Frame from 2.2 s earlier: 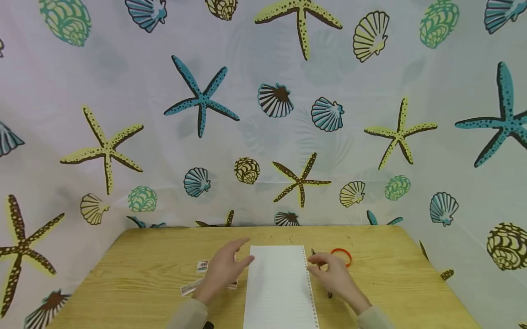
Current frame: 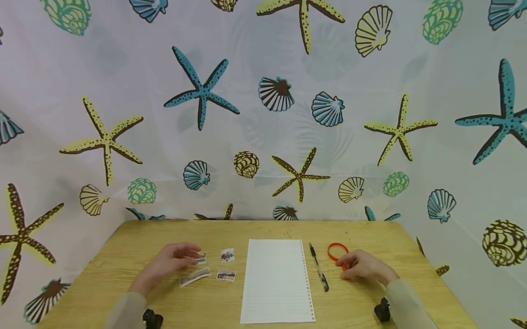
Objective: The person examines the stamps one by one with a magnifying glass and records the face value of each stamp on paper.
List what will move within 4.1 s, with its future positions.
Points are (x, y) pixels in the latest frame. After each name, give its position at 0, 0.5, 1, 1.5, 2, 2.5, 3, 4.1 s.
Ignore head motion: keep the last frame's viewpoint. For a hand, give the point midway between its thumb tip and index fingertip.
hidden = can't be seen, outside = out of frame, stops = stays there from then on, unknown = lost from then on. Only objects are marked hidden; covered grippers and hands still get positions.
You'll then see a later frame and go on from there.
red magnifying glass: (341, 259) (339, 258) (340, 257) (337, 256) (328, 251) (315, 252) (303, 258) (269, 268)
left hand: (191, 244) (187, 248) (183, 251) (180, 258) (182, 263) stops
right hand: (316, 259) (318, 259) (321, 256) (320, 254) (312, 252) (301, 254) (289, 256) (260, 266)

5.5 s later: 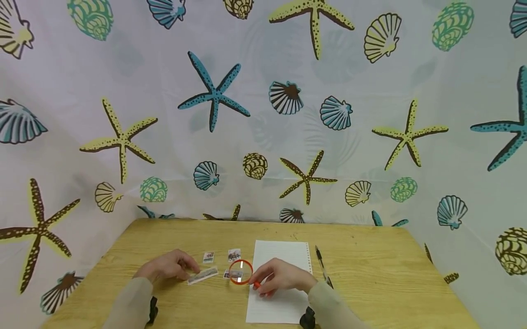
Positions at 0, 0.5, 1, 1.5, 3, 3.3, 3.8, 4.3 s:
red magnifying glass: (248, 278) (235, 281) (225, 280) (216, 286) (202, 289) (201, 289) (202, 290) (212, 287)
right hand: (242, 275) (231, 276) (223, 275) (215, 279) (205, 283) (205, 283) (205, 283) (213, 282)

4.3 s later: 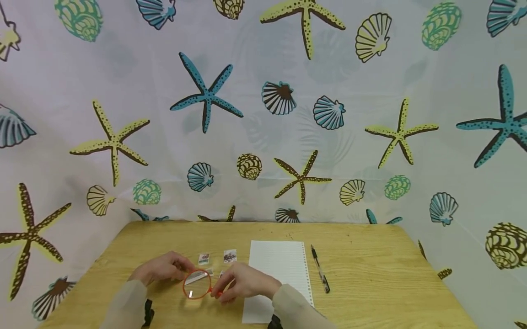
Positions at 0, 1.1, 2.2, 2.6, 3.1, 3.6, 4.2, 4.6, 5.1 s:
red magnifying glass: (206, 289) (242, 278) (269, 266) (280, 262) (288, 260) (302, 257) (309, 257) (312, 257) (320, 256)
left hand: (185, 263) (195, 245) (231, 246) (236, 248) (243, 254) (242, 259) (239, 264) stops
right hand: (208, 284) (235, 276) (256, 266) (266, 264) (274, 261) (285, 257) (291, 258) (293, 258) (298, 256)

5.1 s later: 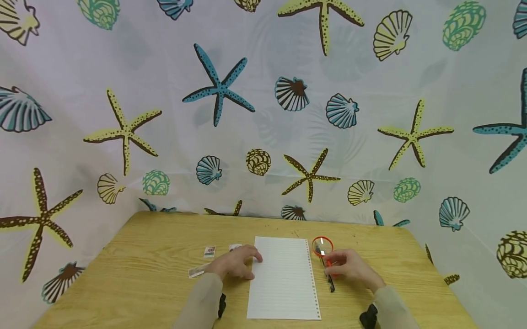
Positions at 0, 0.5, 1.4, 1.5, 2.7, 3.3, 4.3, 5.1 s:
red magnifying glass: (325, 255) (345, 257) (358, 262) (358, 262) (372, 263) (367, 266) stops
right hand: (304, 254) (313, 254) (323, 256) (324, 255) (326, 257) (327, 257) (305, 251) (302, 255)

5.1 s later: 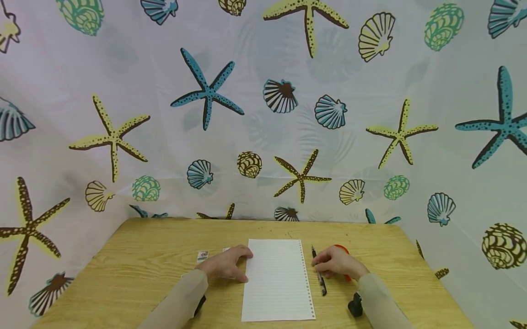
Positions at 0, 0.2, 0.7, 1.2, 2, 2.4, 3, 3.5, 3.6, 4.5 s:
black pen: (319, 271) (319, 270) (318, 272) (321, 272) (325, 270) (325, 270) (317, 266) (308, 265) (308, 264) (299, 252)
right hand: (295, 256) (295, 256) (294, 257) (295, 256) (297, 254) (297, 252) (292, 245) (287, 244) (285, 246) (267, 242)

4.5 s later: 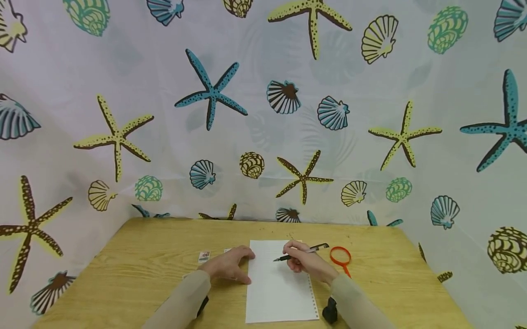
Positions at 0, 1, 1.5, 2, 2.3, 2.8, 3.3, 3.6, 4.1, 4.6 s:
black pen: (301, 253) (282, 252) (279, 252) stops
right hand: (269, 243) (250, 249) (248, 251) stops

